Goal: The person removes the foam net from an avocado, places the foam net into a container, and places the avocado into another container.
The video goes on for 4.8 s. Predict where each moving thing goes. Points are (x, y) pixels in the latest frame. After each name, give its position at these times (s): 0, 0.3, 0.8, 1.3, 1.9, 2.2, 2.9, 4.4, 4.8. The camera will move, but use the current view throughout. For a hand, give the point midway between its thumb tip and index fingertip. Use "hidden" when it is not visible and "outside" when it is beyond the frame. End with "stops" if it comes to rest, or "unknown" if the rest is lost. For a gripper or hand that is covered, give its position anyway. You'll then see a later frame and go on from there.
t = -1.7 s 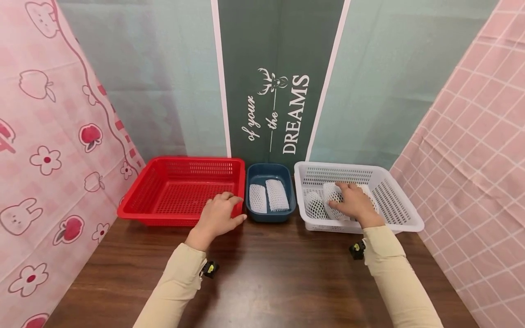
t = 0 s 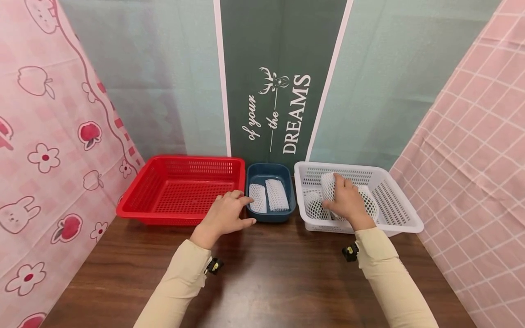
dark green avocado: (331, 189) (329, 189) (322, 193) (314, 201) (300, 211) (291, 215) (275, 229) stops
white foam net: (330, 187) (329, 187) (321, 191) (313, 199) (298, 209) (289, 214) (273, 229) stops
left hand: (258, 213) (257, 214) (251, 219) (241, 226) (233, 239) (230, 244) (221, 248) (228, 244) (231, 243)
right hand: (337, 189) (339, 189) (331, 194) (320, 202) (306, 212) (297, 217) (283, 232) stops

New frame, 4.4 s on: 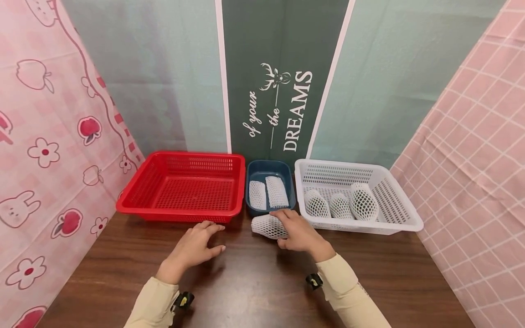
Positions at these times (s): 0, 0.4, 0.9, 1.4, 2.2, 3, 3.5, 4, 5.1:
dark green avocado: (272, 228) (274, 227) (275, 226) (277, 226) (277, 226) (277, 229) (275, 230) (272, 231) (260, 234)
left hand: (227, 241) (230, 240) (239, 234) (247, 235) (254, 229) (265, 232) (266, 233) (267, 236) (260, 237)
right hand: (280, 229) (284, 230) (294, 230) (302, 228) (298, 227) (299, 231) (300, 233) (298, 232) (304, 236)

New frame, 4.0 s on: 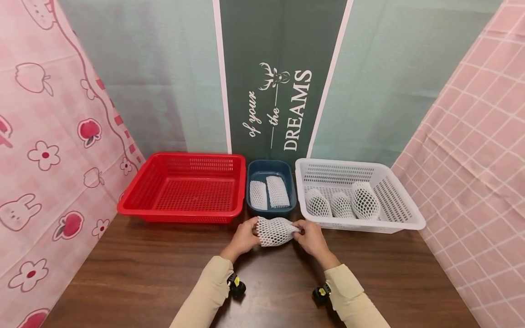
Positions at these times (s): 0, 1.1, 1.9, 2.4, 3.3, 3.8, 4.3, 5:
dark green avocado: (273, 231) (261, 234) (261, 234) (261, 236) (253, 235) (246, 237) (241, 238) (231, 239)
white foam net: (276, 231) (276, 234) (276, 233) (272, 237) (280, 234) (283, 236) (282, 228) (280, 207)
left hand: (268, 236) (261, 237) (263, 237) (265, 238) (252, 239) (246, 241) (240, 242) (230, 244)
right hand: (299, 232) (305, 235) (297, 234) (291, 237) (299, 235) (302, 236) (300, 232) (294, 208)

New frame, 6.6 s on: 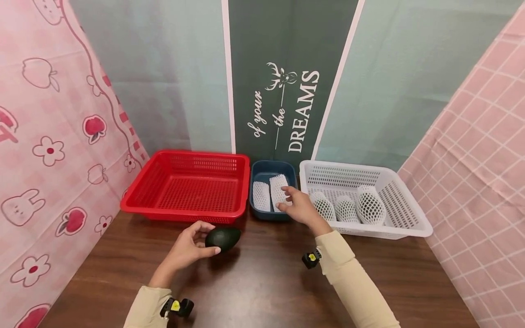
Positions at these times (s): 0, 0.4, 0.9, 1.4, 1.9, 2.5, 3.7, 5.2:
dark green avocado: (223, 239) (228, 233) (227, 218) (222, 205) (220, 198) (227, 193) stops
left hand: (220, 243) (225, 238) (224, 221) (220, 208) (220, 199) (217, 200) (255, 216) (285, 228)
right hand: (285, 196) (278, 201) (269, 205) (262, 207) (252, 209) (249, 211) (285, 207) (335, 198)

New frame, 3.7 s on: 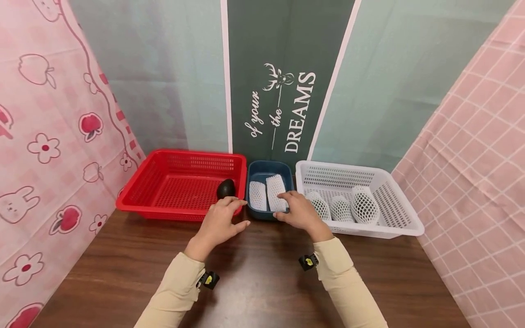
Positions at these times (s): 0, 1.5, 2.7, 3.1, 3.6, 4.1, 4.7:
avocado in white foam net: (364, 206) (364, 206) (361, 199) (361, 199) (360, 199) (361, 192) (356, 194)
left hand: (252, 215) (281, 227) (295, 239) (292, 241) (287, 243) (289, 233) (286, 234)
right hand: (281, 206) (330, 197) (366, 199) (369, 201) (369, 204) (372, 195) (366, 197)

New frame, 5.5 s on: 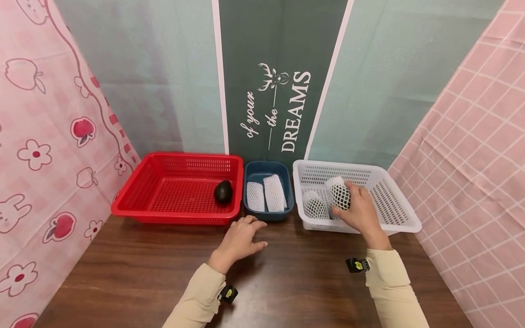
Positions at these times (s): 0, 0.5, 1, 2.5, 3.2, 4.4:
avocado in white foam net: (340, 194) (326, 199) (313, 204) (272, 226) (263, 235) (265, 234)
left hand: (271, 236) (263, 237) (257, 240) (236, 243) (231, 245) (229, 244)
right hand: (349, 196) (333, 202) (320, 208) (279, 230) (271, 239) (274, 231)

